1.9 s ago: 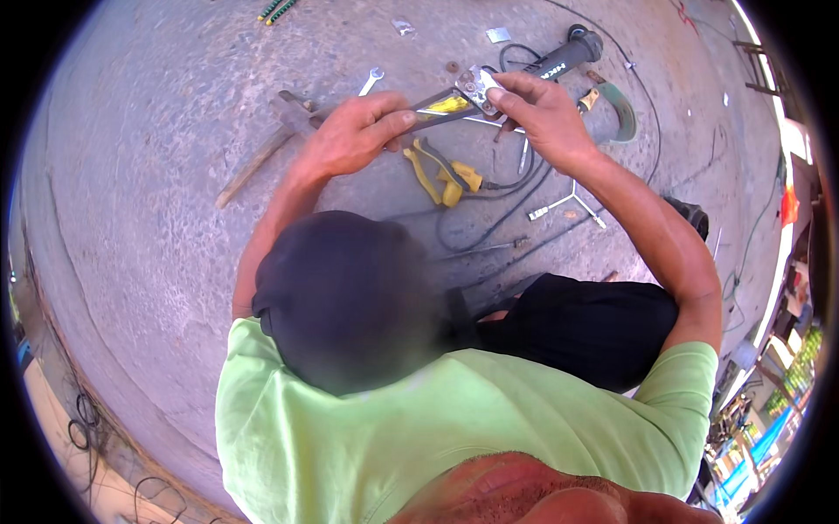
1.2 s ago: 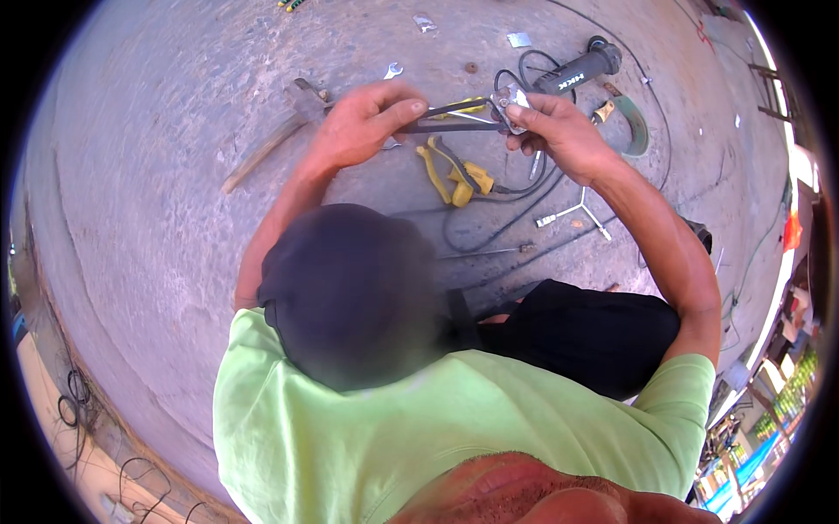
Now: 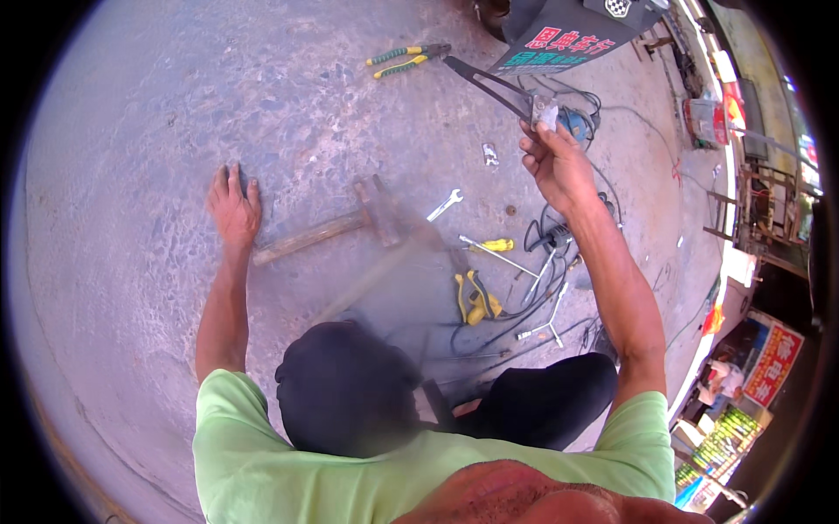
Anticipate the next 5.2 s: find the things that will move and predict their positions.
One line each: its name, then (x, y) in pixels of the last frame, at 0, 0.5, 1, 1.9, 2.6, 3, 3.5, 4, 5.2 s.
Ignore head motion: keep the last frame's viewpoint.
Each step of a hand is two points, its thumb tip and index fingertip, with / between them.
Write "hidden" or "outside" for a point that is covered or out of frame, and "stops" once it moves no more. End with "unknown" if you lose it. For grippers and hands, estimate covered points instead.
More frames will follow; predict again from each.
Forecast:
black metal bracket with silver plate: (503, 92) (468, 45) (461, 27) (463, 8) outside (483, 22) (493, 20) (501, 15) (496, 25)
dark gray scooter fender: (524, 18) (524, 18) (524, 18) (524, 18) (524, 18) (524, 18) (524, 18) (524, 18) (554, 7)
black mud flap with printed lettering: (564, 39) (564, 39) (564, 39) (564, 39) (564, 39) (564, 39) (564, 39) (580, 50) (591, 49)
left hand: (252, 179)/(236, 162) (259, 186)/(242, 165) (265, 188)/(247, 167) (259, 191)/(240, 169) (304, 69)/(305, 78) (470, 1)/(473, 15) outside/(483, 14) outside/(492, 12) (487, 1)/(484, 16)
right hand: (541, 126)/(533, 119) (513, 78)/(507, 75) (512, 39)/(503, 38) (495, 23)/(491, 20) (501, 23)/(499, 18) (491, 39)/(492, 34) (483, 91)/(491, 71) (505, 93)/(513, 81) (553, 66)/(541, 75)

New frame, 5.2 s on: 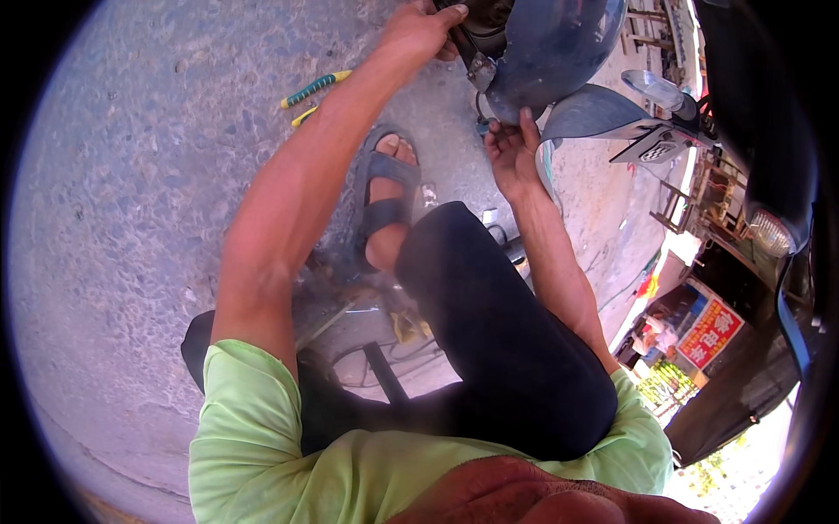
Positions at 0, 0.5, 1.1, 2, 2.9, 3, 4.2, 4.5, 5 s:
black metal bracket with silver plate: (464, 45) (475, 31) (487, 30) (485, 26) stops
dark gray scooter fender: (558, 50) (562, 55) (558, 51) (559, 43) (564, 38) stops
left hand: (460, 8)/(449, 25) outside/(444, 4) outside/(476, 14) outside outside/(478, 14) outside/(477, 15) outside/(473, 14) stops

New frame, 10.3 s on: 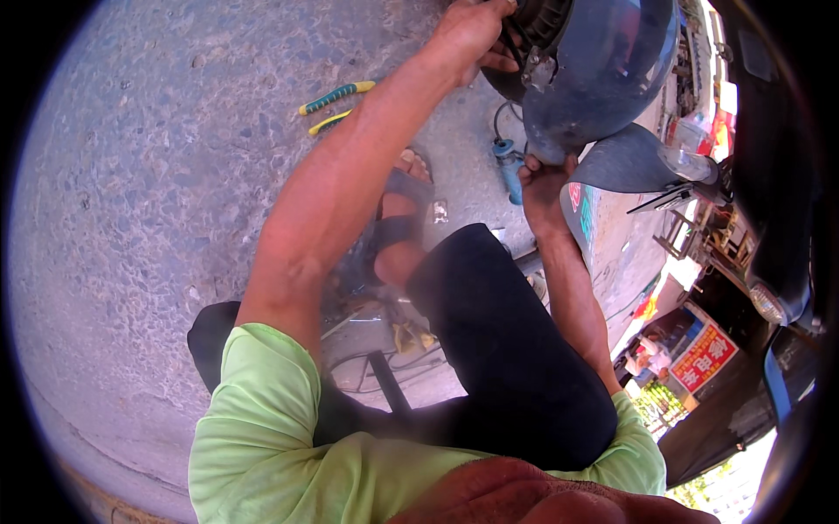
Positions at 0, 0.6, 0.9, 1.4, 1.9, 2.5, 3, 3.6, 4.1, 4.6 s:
dark gray scooter fender: (608, 71) (606, 75) (600, 72) (599, 72) (599, 63) (601, 66) (605, 70) (593, 73) stops
left hand: outside/(509, 15) outside outside/(509, 8) outside/(509, 12) (513, 3)/(510, 21) (516, 6)/(511, 24) (519, 9)/(514, 24) (515, 3)/(506, 15) stops
right hand: (572, 152)/(550, 137) (557, 152)/(551, 146) (566, 153)/(545, 141) (557, 154)/(541, 144) (553, 151)/(538, 143) (555, 153)/(538, 145) (562, 161)/(546, 149) (530, 146)/(527, 138) stops

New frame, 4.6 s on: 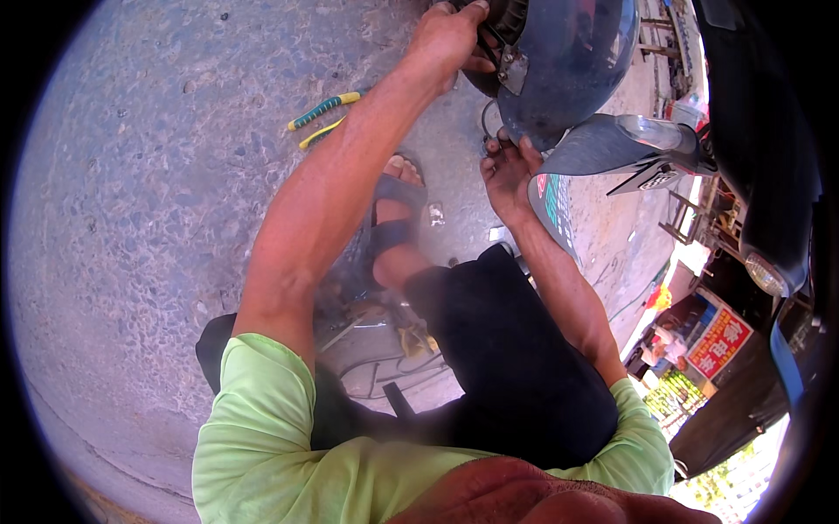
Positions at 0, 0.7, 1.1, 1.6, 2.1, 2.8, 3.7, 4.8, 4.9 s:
black metal bracket with silver plate: (494, 42) (494, 41) (494, 42) (482, 38) (450, 49) (350, 98) (342, 128) (335, 139) (336, 146)
dark gray scooter fender: (573, 63) (572, 64) (572, 65) (570, 63) (570, 62) (547, 61) (551, 34) stops
left hand: (480, 3)/(477, 14) (481, 1)/(478, 11) (481, 1)/(479, 12) outside/(478, 13) (440, 15)/(447, 30) (342, 76)/(356, 90) (305, 140)/(308, 145) (201, 241)/(183, 220) (203, 241)/(185, 220)
right hand: (520, 140)/(515, 135) (527, 140)/(510, 133) (528, 141)/(511, 133) (535, 137)/(511, 130) (533, 136)/(510, 130) (497, 131)/(483, 127) (412, 148)/(405, 144) (403, 161)/(405, 150) (411, 178)/(416, 162)

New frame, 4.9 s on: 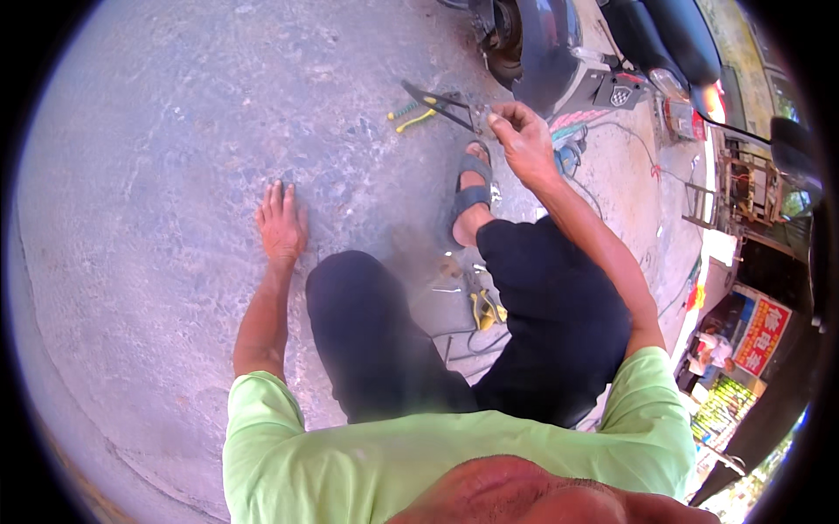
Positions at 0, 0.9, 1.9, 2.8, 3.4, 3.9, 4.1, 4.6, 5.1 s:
black metal bracket with silver plate: (446, 107) (403, 138) (436, 83) (492, 70) (491, 86) (457, 128) (457, 130) (460, 143) (460, 143)
dark gray scooter fender: (545, 52) (545, 52) (545, 52) (553, 43) (559, 49) (557, 91) (557, 91) hidden hidden
left hand: (303, 207)/(290, 186) (306, 174)/(295, 175) (423, 69)/(425, 81) (496, 59)/(492, 71) (495, 78)/(490, 90) (461, 133)/(444, 128) (455, 141)/(437, 134) (409, 100)/(395, 95) (344, 135)/(331, 137)
right hand: (492, 120)/(490, 119) (429, 142)/(427, 142) (462, 107)/(456, 108) (554, 121)/(541, 109) (551, 123)/(538, 111) (520, 192)/(517, 188) (516, 244)/(516, 242) (527, 315)/(530, 316) (512, 316)/(523, 323)

